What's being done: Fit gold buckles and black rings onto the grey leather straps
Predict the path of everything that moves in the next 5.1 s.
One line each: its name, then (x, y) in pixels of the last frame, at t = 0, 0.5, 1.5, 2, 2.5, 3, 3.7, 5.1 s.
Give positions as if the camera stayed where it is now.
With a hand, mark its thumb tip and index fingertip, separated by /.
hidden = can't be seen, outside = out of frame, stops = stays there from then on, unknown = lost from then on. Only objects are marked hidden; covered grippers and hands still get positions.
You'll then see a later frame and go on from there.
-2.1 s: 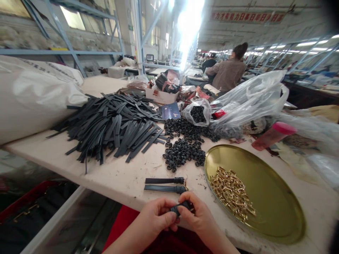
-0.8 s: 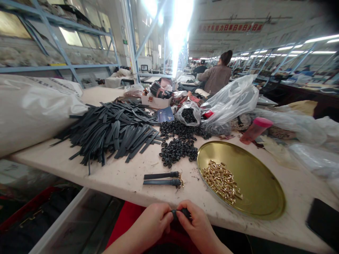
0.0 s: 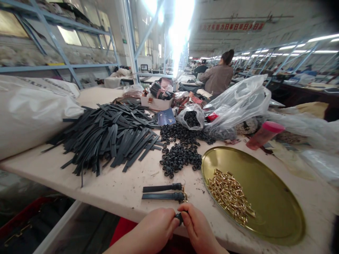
grey leather strap with gold buckle: (179, 218) (174, 195) (156, 195) hidden hidden hidden hidden hidden
grey leather strap: hidden hidden hidden hidden hidden (126, 153) (177, 240) (176, 214)
small black ring: hidden hidden hidden hidden hidden (175, 176) (185, 195) (177, 211)
left hand: (177, 216)/(177, 233) (174, 197)/(173, 212) (142, 205)/(144, 201) unknown
right hand: (184, 212)/(178, 213) (180, 194)/(175, 194) unknown

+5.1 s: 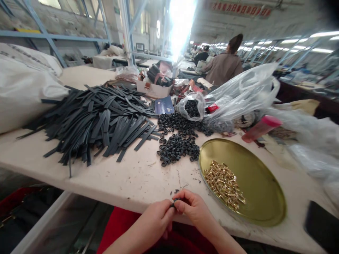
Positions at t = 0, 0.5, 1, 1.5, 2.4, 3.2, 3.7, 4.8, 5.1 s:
grey leather strap: (173, 205) (175, 194) (176, 189) (178, 184) (176, 218) (179, 209) (181, 215) (181, 204) (181, 209)
gold buckle: hidden hidden (212, 159) (188, 185) (188, 216) (186, 218) (185, 225) (180, 208) (178, 211)
left hand: (173, 207)/(177, 216) (174, 203)/(175, 208) unknown
right hand: (175, 199)/(176, 199) (206, 174)/(203, 175) (213, 156)/(213, 162) (190, 184)/(190, 191) (189, 222)/(190, 231) (185, 221)/(186, 204) (180, 233)/(177, 213) (183, 203)/(181, 209) (181, 211)/(180, 212)

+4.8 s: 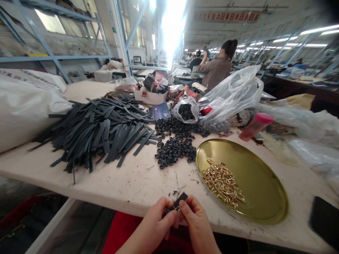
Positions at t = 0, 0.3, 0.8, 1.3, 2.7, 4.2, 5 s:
grey leather strap: (177, 203) (176, 211) (177, 226) (178, 226) (169, 177) (162, 209) (168, 204)
gold buckle: (176, 207) (173, 209) (175, 222) (174, 222) hidden (174, 201) (183, 203)
left hand: (178, 212)/(176, 215) (179, 216)/(175, 222) (178, 221)/(175, 230) (178, 224)/(176, 235) (173, 181)/(172, 187) (169, 207)/(166, 206) (171, 209)/(173, 208)
right hand: (178, 202)/(178, 209) (176, 209)/(175, 211) (178, 214)/(176, 220) (174, 226)/(177, 225) (186, 159)/(185, 161) (173, 205)/(170, 209) (173, 204)/(173, 207)

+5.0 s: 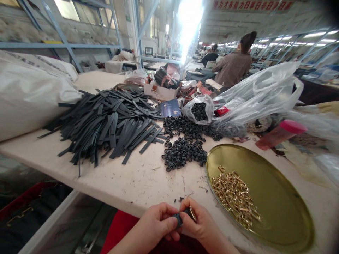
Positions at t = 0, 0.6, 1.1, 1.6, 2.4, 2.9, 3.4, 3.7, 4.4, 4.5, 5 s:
grey leather strap: (179, 219) (184, 244) (179, 212) (170, 209) (156, 204) stops
gold buckle: (192, 214) (198, 237) (190, 213) (190, 205) (190, 193) stops
grey leather strap: hidden hidden hidden (157, 137) (167, 209) (177, 198) (190, 202) (188, 189) (185, 201) (183, 202) (179, 206)
gold buckle: hidden hidden hidden hidden hidden hidden hidden (220, 167) (194, 209) (193, 207) (189, 215)
small black ring: hidden hidden hidden hidden (183, 167) (185, 192) hidden hidden hidden hidden hidden
left hand: (180, 221)/(181, 219) (181, 243)/outside (177, 214)/(178, 228) (157, 137)/(155, 135) (172, 209)/(178, 199) (173, 201)/(173, 211) (184, 199)/(185, 200) (185, 190)/(181, 201) (190, 207)/(188, 211) (188, 209)/(186, 213) (184, 213)/(182, 220)
right hand: (180, 214)/(180, 217) (185, 230)/(179, 229) unknown

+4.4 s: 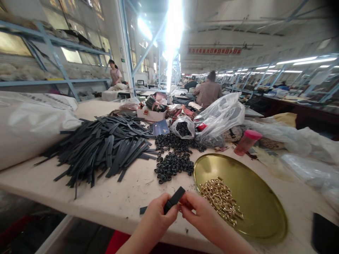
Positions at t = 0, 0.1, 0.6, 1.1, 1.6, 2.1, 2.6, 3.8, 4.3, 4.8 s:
grey leather strap: (173, 200) (171, 201) (168, 206) (171, 216) (175, 209) (173, 216) (173, 213) (167, 191) (170, 209) (173, 212)
gold buckle: (180, 205) (179, 204) (176, 210) (172, 212) (171, 208) (170, 214) (168, 216) hidden hidden (172, 210)
small black ring: hidden hidden hidden hidden hidden hidden hidden (176, 189) (176, 206) hidden
left hand: (177, 205)/(176, 209) (175, 206)/(174, 211) (172, 210)/(171, 217) (173, 219)/(175, 222) (175, 210)/(174, 217) (172, 217)/(170, 224) (173, 220)/(165, 224) (168, 191)/(168, 199) (172, 212)/(172, 220) (171, 216)/(174, 208)
right hand: (182, 206)/(177, 208) (178, 211)/(174, 202) (175, 210)/(172, 203) (173, 211)/(172, 212) (178, 200)/(176, 210) (175, 217)/(175, 217) (172, 214)/(175, 213) (174, 187)/(177, 193) (179, 202)/(179, 203) (177, 206)/(174, 213)

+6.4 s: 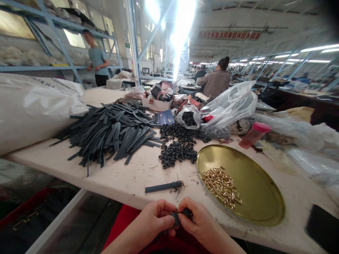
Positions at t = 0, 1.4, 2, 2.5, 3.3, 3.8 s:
grey leather strap: (178, 217) (171, 187) (158, 185) (160, 195) (172, 191) (172, 191)
gold buckle: (190, 212) hidden hidden hidden (183, 187) (183, 187)
grey leather strap: hidden hidden (150, 142) (147, 154) (156, 192) (162, 184)
left hand: (179, 223)/(178, 213) (169, 190)/(170, 199) (146, 146)/(147, 146) (143, 159)/(141, 159) (161, 191)/(164, 187) (168, 178)/(169, 184)
right hand: (180, 216)/(180, 217) (173, 185)/(172, 190) (169, 175)/(169, 179) (172, 180)/(170, 180) (181, 166)/(180, 167) (181, 169)/(179, 169)

